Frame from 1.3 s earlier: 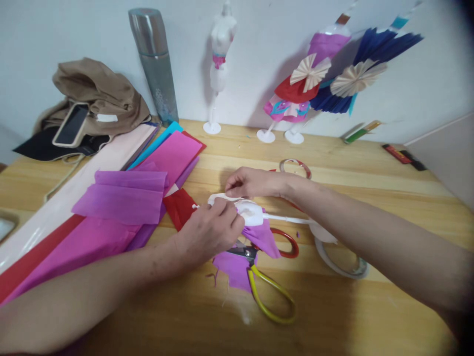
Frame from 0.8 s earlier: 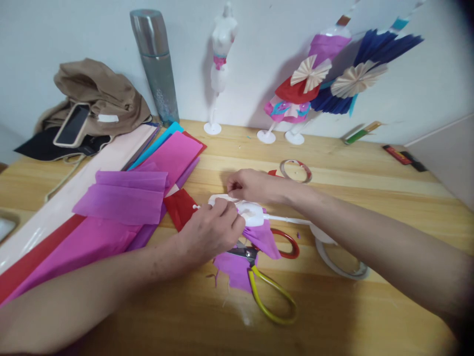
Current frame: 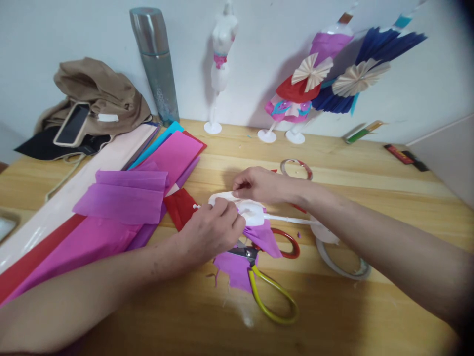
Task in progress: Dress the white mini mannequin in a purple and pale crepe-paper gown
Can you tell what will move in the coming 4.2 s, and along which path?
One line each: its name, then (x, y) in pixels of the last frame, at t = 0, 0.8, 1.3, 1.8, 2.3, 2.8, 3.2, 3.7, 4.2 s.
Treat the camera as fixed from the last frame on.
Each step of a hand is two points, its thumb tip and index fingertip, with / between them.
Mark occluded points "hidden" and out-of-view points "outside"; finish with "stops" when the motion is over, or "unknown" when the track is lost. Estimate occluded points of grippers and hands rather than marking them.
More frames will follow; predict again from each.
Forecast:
right hand: (238, 196)/(241, 200) (237, 202)/(233, 203) (238, 206)/(237, 211) (241, 210)/(233, 213) (252, 183)/(247, 187) (243, 188)/(243, 189) (239, 181)/(235, 187) (238, 179)/(235, 183) (247, 193)/(247, 197)

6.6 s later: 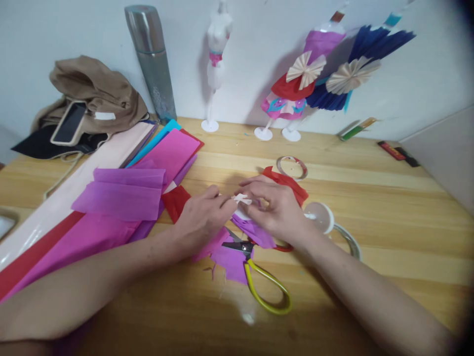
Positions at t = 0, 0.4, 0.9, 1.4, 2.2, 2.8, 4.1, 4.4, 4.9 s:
pale crepe-paper strip: (241, 199) (234, 193) (234, 197) (238, 203) (238, 205) (236, 201) (237, 205) (236, 202) (238, 212)
left hand: (226, 206)/(224, 214) (223, 206)/(222, 212) (224, 198)/(228, 194) (226, 201)/(229, 210) (238, 230)/(234, 227) (226, 212)/(230, 220) (241, 233)/(238, 232) (241, 232)/(238, 231) (228, 214)/(233, 220)
right hand: (245, 202)/(243, 206) (240, 197)/(240, 199) (244, 199)/(240, 200) (244, 199)/(241, 201) (240, 200)/(242, 203) (237, 199)/(237, 201) (233, 195)/(238, 200) (243, 192)/(240, 189) (240, 204)/(236, 207)

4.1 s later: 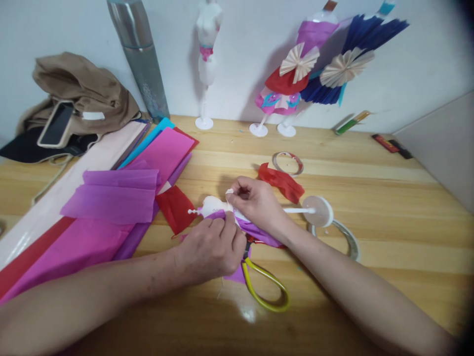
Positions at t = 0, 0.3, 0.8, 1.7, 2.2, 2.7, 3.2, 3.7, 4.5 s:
white tape roll: (335, 242) (335, 242) (335, 242) (335, 242) (335, 242) (335, 242) (334, 240) (307, 228) (257, 205)
left hand: (237, 232)/(234, 231) (237, 231)/(234, 231) (223, 213)/(229, 219) (228, 220)/(230, 226) (237, 234)/(236, 227) (237, 233)/(237, 227) (236, 233)/(235, 228) (254, 256)/(237, 230) (221, 229)/(227, 231)
right hand: (228, 194)/(233, 199) (238, 191)/(235, 187) (236, 202)/(231, 206) (230, 202)/(233, 202) (244, 203)/(234, 208) (310, 189)/(291, 187) (360, 260)/(341, 251) unknown

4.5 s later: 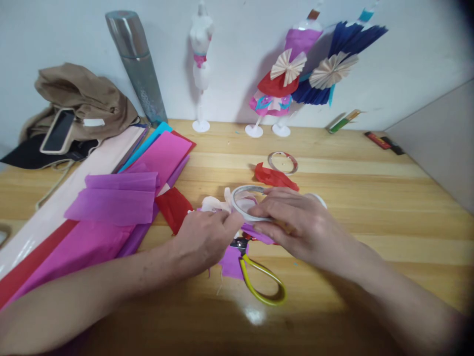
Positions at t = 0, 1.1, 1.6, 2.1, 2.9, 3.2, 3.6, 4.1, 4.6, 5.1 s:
white tape roll: (253, 204) (257, 219) (255, 218) (255, 217) (255, 210) (255, 210) (278, 203) (278, 244) (284, 239) (312, 245)
scissors with yellow and red handles: (253, 256) (254, 258) (317, 311) (314, 302) (301, 280) (308, 288) (329, 282) (330, 290) (352, 292) (352, 292)
small purple crepe-paper scrap: (232, 262) (232, 262) (265, 296) (259, 290) (248, 286) stops
right hand: (253, 221)/(249, 222) (272, 283)/(260, 263) (326, 325)/(295, 281) outside (283, 258)/(263, 266) (307, 266)/(269, 268) (304, 271)/(290, 267) (331, 293)/(300, 264) (300, 265)/(285, 253) (324, 266)/(315, 250)

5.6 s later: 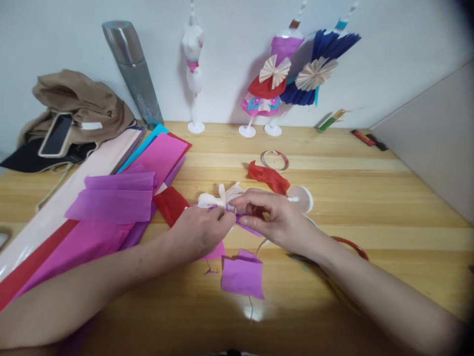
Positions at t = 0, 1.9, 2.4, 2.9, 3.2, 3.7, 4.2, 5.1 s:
pale crepe-paper strip: (223, 197) hidden hidden (222, 196) (220, 195) (223, 205) (227, 207) (225, 201)
right hand: (236, 217)/(230, 209) (228, 226)/(211, 239) (228, 277)/(212, 252) (222, 192)/(224, 196) (228, 191)/(217, 189) (236, 208)/(227, 197) (234, 212)/(233, 202) (225, 197)/(228, 202)

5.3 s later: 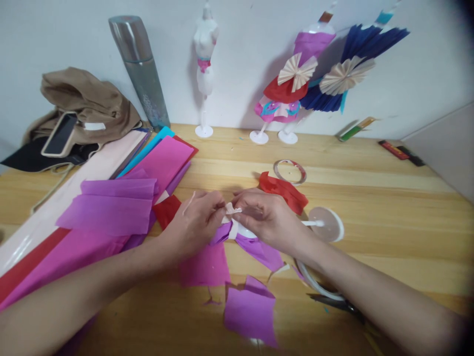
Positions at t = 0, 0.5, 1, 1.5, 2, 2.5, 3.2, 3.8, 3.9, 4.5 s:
pale crepe-paper strip: (233, 218) (233, 217) (232, 217) (233, 216) (229, 228) (230, 235) (234, 211) (234, 212) (234, 209) (229, 205)
left hand: (221, 209)/(216, 222) (222, 212)/(215, 225) (225, 231)/(220, 228) (217, 225)/(224, 223) (221, 224)/(224, 232) (217, 225)/(221, 229) (224, 226)/(223, 226) (229, 223)/(223, 229) stops
right hand: (232, 212)/(235, 218) (232, 208)/(234, 215) (236, 207)/(238, 215) (234, 206)/(238, 213) (242, 235)/(242, 245) (231, 226)/(225, 231) (234, 204)/(240, 210) (242, 202)/(245, 215) (237, 211)/(244, 217) (230, 213)/(240, 217)

